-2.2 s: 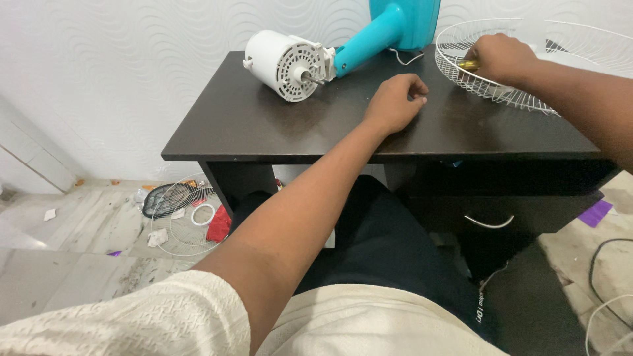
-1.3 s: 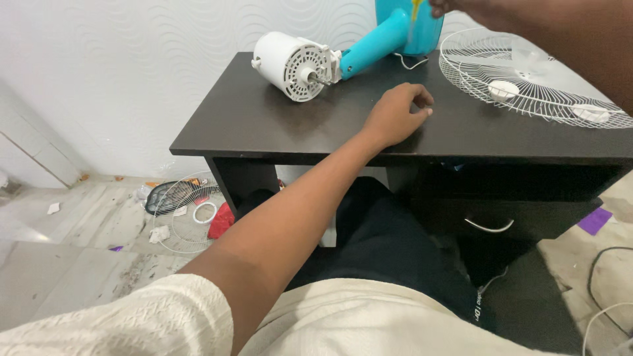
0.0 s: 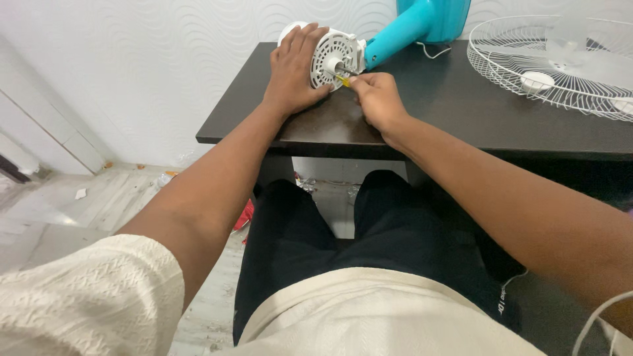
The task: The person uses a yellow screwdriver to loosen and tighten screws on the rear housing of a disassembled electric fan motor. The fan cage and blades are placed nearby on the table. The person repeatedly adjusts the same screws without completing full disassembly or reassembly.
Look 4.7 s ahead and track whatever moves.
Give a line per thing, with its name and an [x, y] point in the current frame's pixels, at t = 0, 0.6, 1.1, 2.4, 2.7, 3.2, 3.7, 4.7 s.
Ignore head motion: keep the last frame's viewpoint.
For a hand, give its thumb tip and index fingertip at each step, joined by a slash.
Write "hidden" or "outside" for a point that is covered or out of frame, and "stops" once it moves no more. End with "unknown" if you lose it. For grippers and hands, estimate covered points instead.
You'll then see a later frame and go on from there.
left hand: [330, 90]/[324, 30] [324, 80]/[324, 28] [319, 78]/[325, 28] [316, 71]/[323, 28] [313, 71]/[322, 29] [315, 52]/[323, 31] [330, 38]/[329, 22] [333, 31]/[330, 30]
right hand: [350, 80]/[344, 91] [345, 81]/[342, 89] [346, 89]/[345, 88] [342, 91]/[335, 75] [349, 99]/[334, 72] [327, 81]/[330, 87] [330, 79]/[335, 88] [333, 88]/[326, 80]

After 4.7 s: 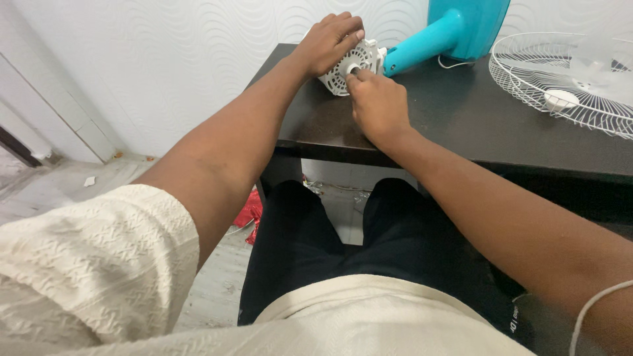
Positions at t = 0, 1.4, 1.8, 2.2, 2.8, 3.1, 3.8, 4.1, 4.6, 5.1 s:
yellow screwdriver: hidden [352, 85] [353, 82] [357, 87] [363, 95] [356, 94] [363, 91] stops
left hand: [359, 35]/[356, 34] [347, 34]/[346, 29] [338, 77]/[342, 83] [343, 79]/[351, 87] [345, 81]/[352, 85] [347, 80]/[355, 84] [358, 78]/[359, 86] stops
right hand: [356, 92]/[349, 84] [353, 89]/[355, 85] [361, 91]/[355, 79] [358, 97]/[350, 82] [362, 97]/[364, 88] [364, 97]/[368, 93] [369, 93]/[369, 91] [370, 91]/[369, 90] [370, 89]/[368, 88] [366, 96]/[369, 86]

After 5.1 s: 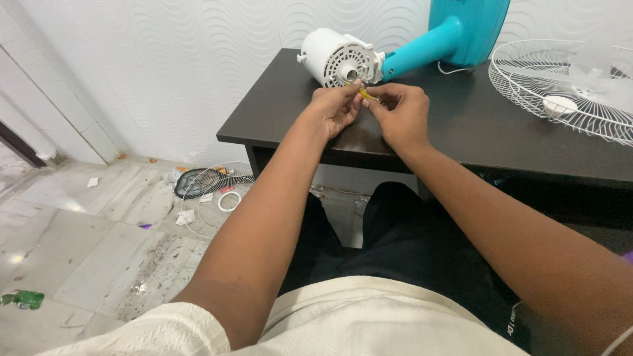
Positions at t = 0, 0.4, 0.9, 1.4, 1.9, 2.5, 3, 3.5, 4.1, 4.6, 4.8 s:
yellow screwdriver: [366, 94] [360, 89] [364, 94] [359, 90] [361, 90] [355, 86] [353, 86] [357, 89] [353, 84] stops
left hand: [358, 80]/[360, 87] [355, 80]/[357, 87] [352, 80]/[354, 86] [354, 75]/[353, 84] [353, 78]/[352, 83] [330, 72]/[323, 72] [319, 38]/[304, 29] stops
right hand: [366, 98]/[368, 88] [365, 93]/[368, 94] [364, 100]/[367, 87] [367, 93]/[371, 88] [362, 93]/[369, 85] [364, 86]/[368, 104] [361, 89]/[366, 100] [361, 98]/[366, 88] [361, 88]/[358, 78] [365, 101]/[354, 90] [354, 98]/[350, 86]

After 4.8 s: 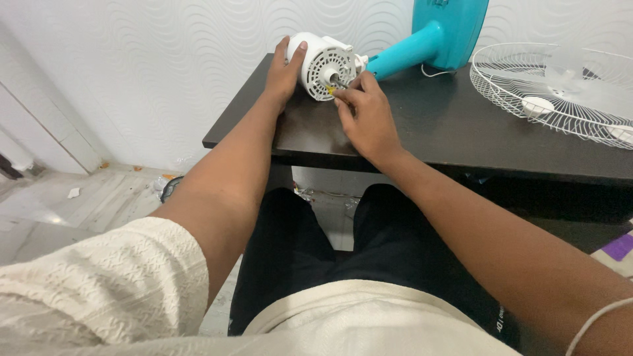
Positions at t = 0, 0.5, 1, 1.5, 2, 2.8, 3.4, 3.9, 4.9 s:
yellow screwdriver: [333, 91] [336, 89] [331, 101] [329, 106] [348, 95] [345, 91] [341, 91] [342, 93] [348, 94]
left hand: [303, 46]/[287, 37] [304, 45]/[288, 36] [303, 46]/[286, 37] [295, 66]/[283, 72] [338, 83]/[344, 98] [335, 84]/[345, 90] stops
right hand: [339, 104]/[335, 92] [349, 106]/[335, 95] [331, 94]/[332, 82] [337, 106]/[344, 105] [345, 94]/[351, 93] [345, 94]/[344, 81] [344, 97]/[341, 84] [347, 93]/[350, 89] [344, 97]/[347, 84]

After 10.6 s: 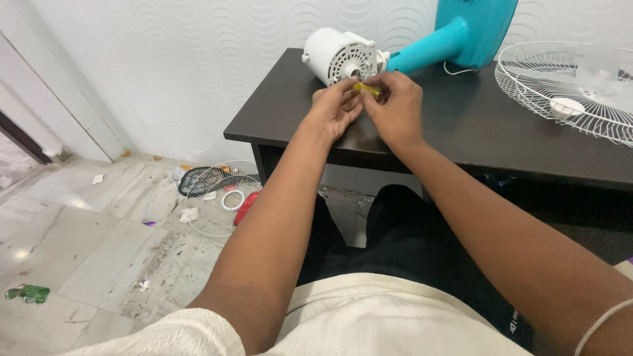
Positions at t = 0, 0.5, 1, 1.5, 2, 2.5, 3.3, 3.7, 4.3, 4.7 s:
yellow screwdriver: [363, 88] [362, 88] [364, 89] [364, 92] [367, 93] [365, 88] [368, 64] [362, 55] [358, 49] [359, 46]
left hand: [355, 78]/[357, 83] [355, 78]/[357, 83] [355, 78]/[357, 83] [354, 80]/[357, 81] [354, 81]/[357, 84] [355, 78]/[357, 82] [334, 84]/[331, 77] stops
right hand: [363, 89]/[369, 83] [363, 92]/[365, 84] [364, 94]/[368, 85] [361, 91]/[367, 87] [367, 97]/[363, 88] [367, 94]/[367, 80] [378, 60]/[381, 54] [373, 46]/[373, 41] [368, 36]/[366, 34] [367, 31]/[367, 32]

